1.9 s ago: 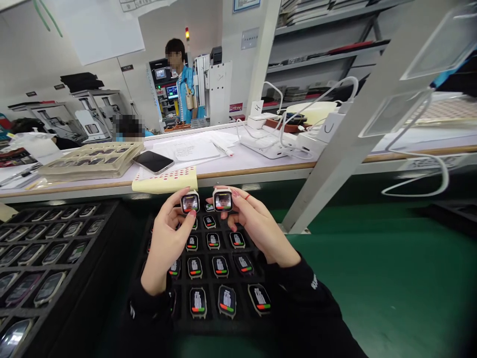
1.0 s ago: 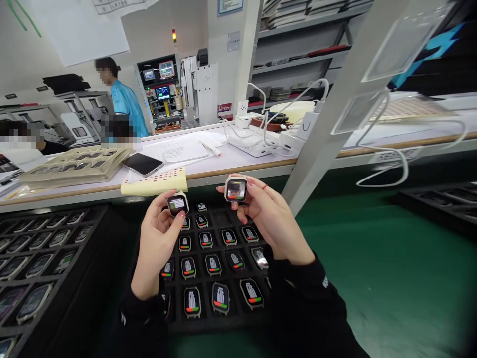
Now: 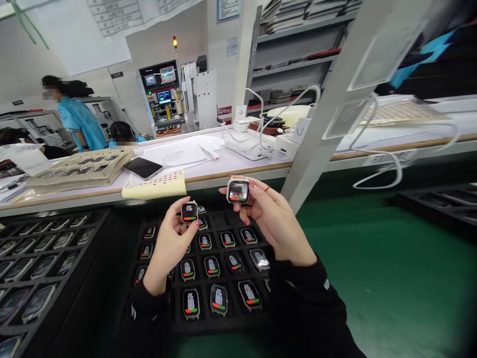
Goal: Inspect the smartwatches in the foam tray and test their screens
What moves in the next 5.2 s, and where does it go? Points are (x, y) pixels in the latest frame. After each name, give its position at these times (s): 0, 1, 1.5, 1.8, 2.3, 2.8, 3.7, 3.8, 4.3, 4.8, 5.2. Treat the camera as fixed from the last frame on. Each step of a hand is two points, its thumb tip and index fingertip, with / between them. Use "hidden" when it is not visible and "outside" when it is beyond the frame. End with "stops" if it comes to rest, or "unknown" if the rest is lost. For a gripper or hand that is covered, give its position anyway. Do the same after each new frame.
smartwatch with silver case: (189, 211) (223, 220) hidden hidden hidden hidden hidden hidden (217, 226) stops
smartwatch with silver case: (238, 191) (263, 182) (210, 209) (205, 212) (204, 218) (200, 217) (188, 212) (185, 210) (164, 204) (145, 199) (126, 168)
clear protective screen film: hidden hidden hidden hidden hidden hidden (189, 211) (186, 211) (207, 227) (225, 213) (234, 202)
left hand: (198, 219)/(189, 199) (224, 217)/(217, 202) (212, 223)/(202, 194) (206, 225)/(201, 199) (208, 233)/(201, 197) (204, 230)/(199, 199) (193, 222)/(185, 194) (191, 221)/(182, 192) (173, 214)/(158, 188) (156, 210)/(139, 187) (141, 177)/(120, 153)
right hand: (244, 181)/(231, 180) (277, 171)/(254, 171) (215, 198)/(205, 195) (211, 202)/(201, 197) (208, 209)/(198, 206) (207, 219)/(198, 218) (200, 217)/(185, 216) (198, 219)/(184, 225) (218, 218)/(209, 225) (233, 207)/(242, 186) (246, 207)/(246, 203)

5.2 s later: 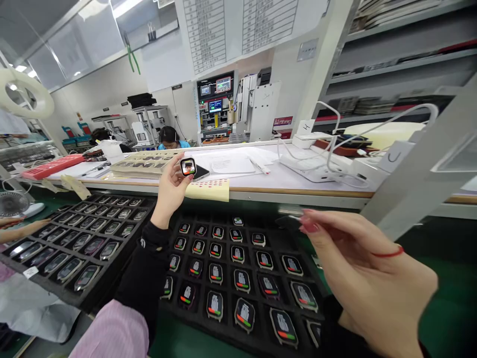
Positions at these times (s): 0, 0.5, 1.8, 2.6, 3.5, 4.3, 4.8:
smartwatch with silver case: (188, 166) (195, 166) (247, 230) (247, 230) (246, 230) (243, 227) (242, 226)
clear protective screen film: (289, 213) (295, 222) (248, 230) (247, 230) (247, 230) hidden hidden
left hand: (199, 176)/(185, 154) (207, 180)/(192, 153) (249, 248)/(245, 209) (250, 246)/(244, 210) (249, 247)/(244, 209) (245, 243)/(239, 209) (243, 243)/(234, 207)
right hand: (303, 221)/(304, 216) (309, 224)/(307, 213) (257, 224)/(253, 225) (257, 223)/(253, 225) (258, 223)/(252, 225) (246, 221)/(240, 212) (255, 221)/(236, 219)

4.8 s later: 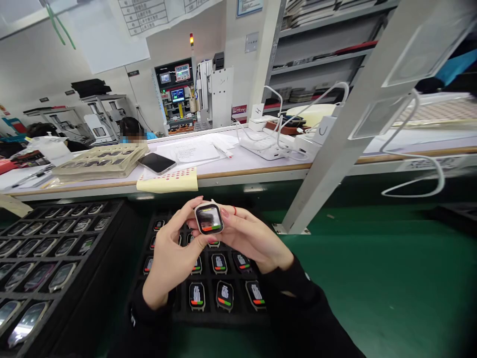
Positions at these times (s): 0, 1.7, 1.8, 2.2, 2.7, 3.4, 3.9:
left hand: (212, 235)/(199, 199) (141, 145)/(137, 143) (142, 146)/(138, 144) (147, 143)/(143, 140) unknown

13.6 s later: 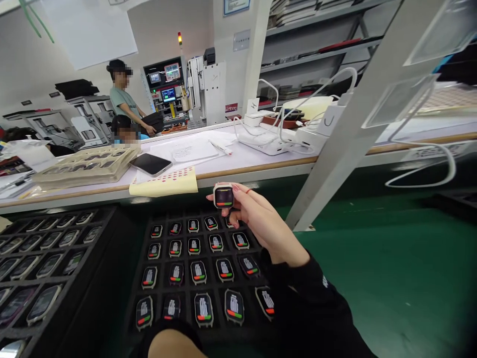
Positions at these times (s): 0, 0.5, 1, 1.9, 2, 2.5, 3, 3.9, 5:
smartwatch with silver case: (224, 197) (227, 195) (226, 195) (203, 209) (203, 209) (204, 212) (208, 213) (182, 200) (211, 211)
clear protective screen film: hidden hidden hidden hidden hidden (204, 212) (209, 213) (248, 202) (245, 219)
right hand: (228, 186)/(216, 190) (233, 183)/(218, 186) (233, 186)/(217, 185) (216, 220)/(212, 206) (214, 219)/(213, 213) (220, 220)/(217, 222) (226, 218)/(223, 224) (276, 193)/(282, 206) (252, 209)/(254, 214)

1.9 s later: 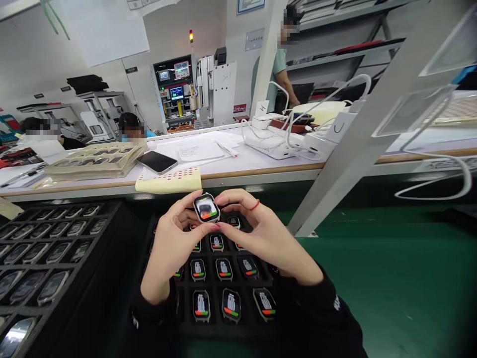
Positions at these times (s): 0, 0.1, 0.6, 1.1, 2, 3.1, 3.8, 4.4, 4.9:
smartwatch with silver case: (206, 208) (207, 208) (207, 211) (211, 212) (186, 198) (215, 210) (218, 223) stops
clear protective screen film: hidden hidden (207, 211) (212, 212) (251, 204) (247, 219) (219, 223) stops
left hand: (219, 223)/(202, 192) (219, 224)/(202, 192) (218, 228)/(204, 193) (220, 230)/(209, 195) (192, 207)/(186, 185) (224, 225)/(210, 188) (229, 242)/(219, 203) stops
right hand: (218, 219)/(215, 205) (217, 218)/(216, 212) (222, 219)/(219, 221) (228, 217)/(225, 224) (279, 197)/(284, 210) (254, 210)/(256, 216) (225, 214)/(227, 222) stops

